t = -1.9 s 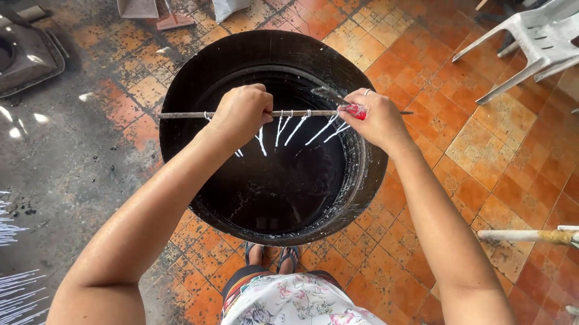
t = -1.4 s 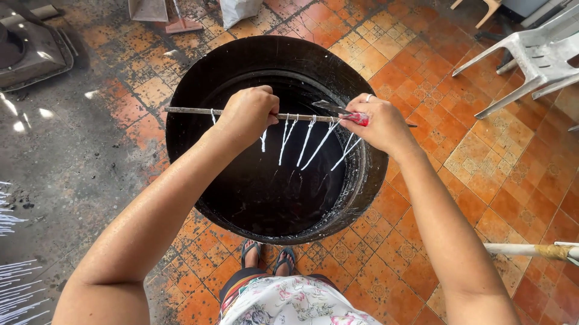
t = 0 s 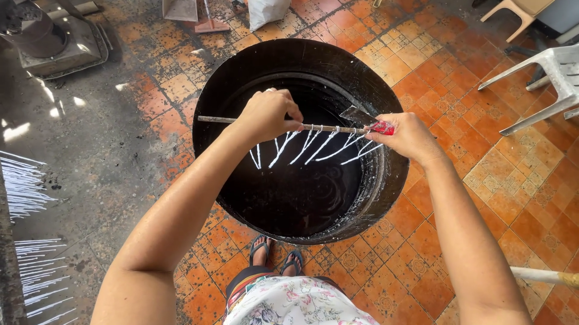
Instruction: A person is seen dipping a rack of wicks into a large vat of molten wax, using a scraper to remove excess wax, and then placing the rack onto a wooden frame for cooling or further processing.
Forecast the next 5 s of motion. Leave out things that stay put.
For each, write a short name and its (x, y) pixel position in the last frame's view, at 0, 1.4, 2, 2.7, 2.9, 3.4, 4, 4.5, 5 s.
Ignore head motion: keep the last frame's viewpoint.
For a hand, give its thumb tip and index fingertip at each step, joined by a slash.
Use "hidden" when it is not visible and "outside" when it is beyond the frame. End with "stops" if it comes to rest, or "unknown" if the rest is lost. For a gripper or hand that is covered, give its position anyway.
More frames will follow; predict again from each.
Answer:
wooden rod with white wicks: (309, 127) (310, 136) (323, 139) (323, 140) (323, 139) (321, 138) (321, 138) (320, 136) (327, 126)
metal scraper with red handle: (371, 122) (372, 129) (362, 125) (354, 131) (350, 129) (355, 125) (356, 123) (376, 119) (418, 138)
left hand: (301, 127)/(299, 123) (264, 134)/(263, 131) (252, 139)/(254, 138) (254, 137)/(255, 138) (255, 136)/(256, 136) (252, 136)/(254, 136) (251, 135)/(253, 135) (251, 133)/(253, 132) (242, 128)/(243, 128)
right hand: (369, 142)/(369, 129) (373, 148)/(374, 134) (360, 139)/(362, 131) (356, 144)/(358, 138) (350, 142)/(353, 137) (352, 141)/(357, 136) (355, 141)/(357, 134) (372, 136)/(372, 130) (409, 143)/(411, 140)

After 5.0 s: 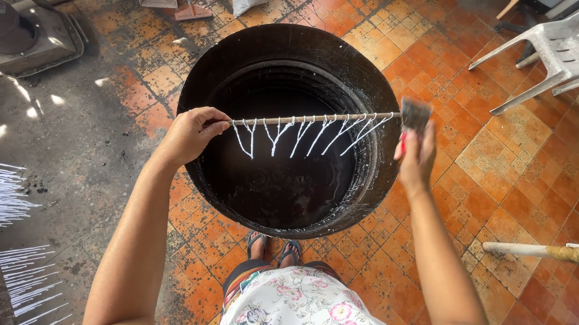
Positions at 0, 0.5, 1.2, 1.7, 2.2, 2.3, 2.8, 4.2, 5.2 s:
wooden rod with white wicks: (317, 118) (324, 101) (317, 94) (317, 94) (323, 96) (325, 94) (326, 91) (338, 92) (337, 81)
metal scraper with red handle: (412, 126) (364, 143) (367, 137) (340, 166) (333, 142) (332, 147) (348, 132) (332, 135) (294, 130)
left hand: (226, 126)/(228, 125) (213, 115)/(217, 113) (203, 114)/(207, 113) (206, 114)/(209, 114) (214, 116)/(217, 115) (215, 115)/(217, 115) (220, 115)/(222, 114) (232, 117)/(233, 116) (235, 112)/(239, 111)
right hand: (403, 132)/(404, 128) (360, 151)/(364, 151) (360, 147)/(364, 148) (341, 172)/(346, 177) (334, 151)/(340, 153) (332, 157)/(338, 159) (344, 142)/(345, 144) (328, 145)/(333, 145) (297, 142)/(302, 143)

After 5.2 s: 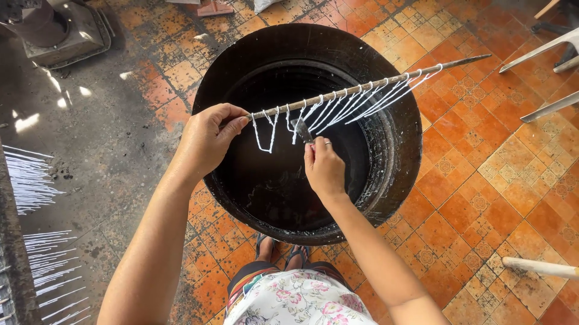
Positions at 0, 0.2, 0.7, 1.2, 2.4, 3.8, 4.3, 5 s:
wooden rod with white wicks: (351, 90) (350, 92) (349, 94) (360, 97) (343, 117) (351, 120) (355, 117) (360, 114)
metal scraper with red handle: (306, 135) (305, 150) (308, 163) (302, 169) (358, 114) (330, 121) (354, 146) (317, 161)
left hand: (244, 119)/(248, 117) (245, 118)/(248, 118) (246, 118)/(249, 119) (250, 123)/(255, 123) (259, 131)/(262, 132) (253, 134)/(256, 137) stops
right hand: (308, 147)/(313, 149) (307, 159)/(312, 163) (312, 176)/(318, 176) (307, 180)/(312, 181) (340, 121)/(350, 114) (320, 133)/(326, 123) (345, 152)/(347, 143) (317, 171)/(323, 169)

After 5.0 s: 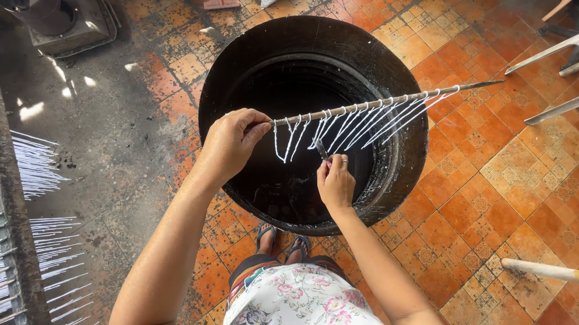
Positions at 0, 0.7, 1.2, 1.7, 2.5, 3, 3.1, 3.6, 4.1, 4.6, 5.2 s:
wooden rod with white wicks: (373, 104) (373, 97) (374, 98) (367, 95) (362, 92) (365, 91) (368, 94) (375, 99) (376, 94) (378, 93) (378, 103)
metal scraper with red handle: (324, 153) (361, 147) (328, 159) (341, 157) (307, 151) (315, 165) (318, 161) (299, 156) (303, 187) (363, 132) (349, 133)
right hand: (324, 163)/(330, 162) (354, 154)/(356, 152) (330, 170)/(336, 169) (330, 164)/(333, 161) (310, 163)/(314, 163) (313, 175)/(316, 171) (312, 168)/(314, 165) (303, 167)/(307, 169) (308, 197)/(313, 195) (342, 138)/(344, 145) (330, 138)/(334, 146)

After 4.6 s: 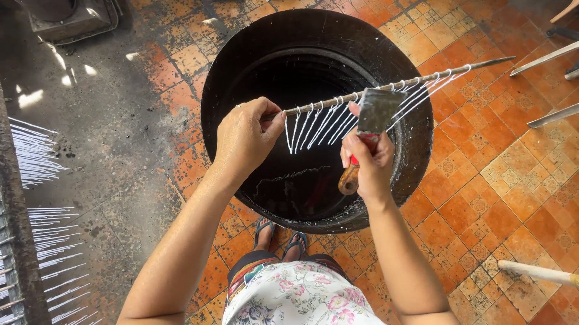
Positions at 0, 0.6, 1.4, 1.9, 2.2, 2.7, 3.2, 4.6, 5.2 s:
wooden rod with white wicks: (387, 88) (386, 99) (381, 106) (381, 106) (379, 104) (385, 86) (381, 70) (379, 63) (379, 64)
metal scraper with red handle: (370, 128) (356, 129) (334, 137) (353, 134) (341, 135) (335, 154) (307, 160) (353, 132) (385, 132)
left hand: (283, 115)/(279, 118) (282, 116)/(281, 121) (279, 114)/(281, 125) (279, 114)/(281, 126) (277, 112)/(279, 125) (267, 106)/(272, 115) (256, 97)/(264, 102) (246, 91)/(255, 93) (235, 94)/(245, 94)
right hand: (349, 134)/(350, 141) (336, 134)/(340, 141) (317, 146)/(321, 151) (335, 139)/(334, 147) (325, 147)/(325, 154) (330, 161)/(329, 164) (310, 171)/(314, 174) (345, 139)/(350, 142) (374, 138)/(376, 140)

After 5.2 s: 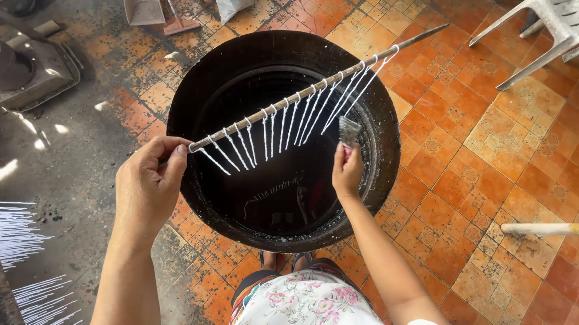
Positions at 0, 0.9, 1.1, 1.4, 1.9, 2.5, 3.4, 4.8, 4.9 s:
wooden rod with white wicks: (312, 89) (301, 110) (300, 116) (309, 117) (314, 120) (314, 123) (317, 124) (273, 111) (261, 119)
metal scraper with red handle: (348, 139) (378, 100) (358, 104) (357, 111) (348, 118) (335, 122) (416, 106) (326, 160) (309, 160)
left hand: (178, 150)/(189, 146) (186, 154)/(192, 153) (189, 154)/(196, 155) (200, 153)/(205, 153) (205, 152)/(210, 153) (209, 151)/(213, 152) (204, 155)/(208, 156) (119, 211)/(131, 209) (104, 230)/(116, 226)
right hand: (339, 147)/(342, 148) (353, 104)/(355, 98) (337, 106)/(338, 99) (337, 109)/(336, 103) (334, 116)/(334, 111) (321, 122)/(322, 116) (390, 103)/(395, 95) (322, 170)/(327, 165) (308, 170)/(313, 165)

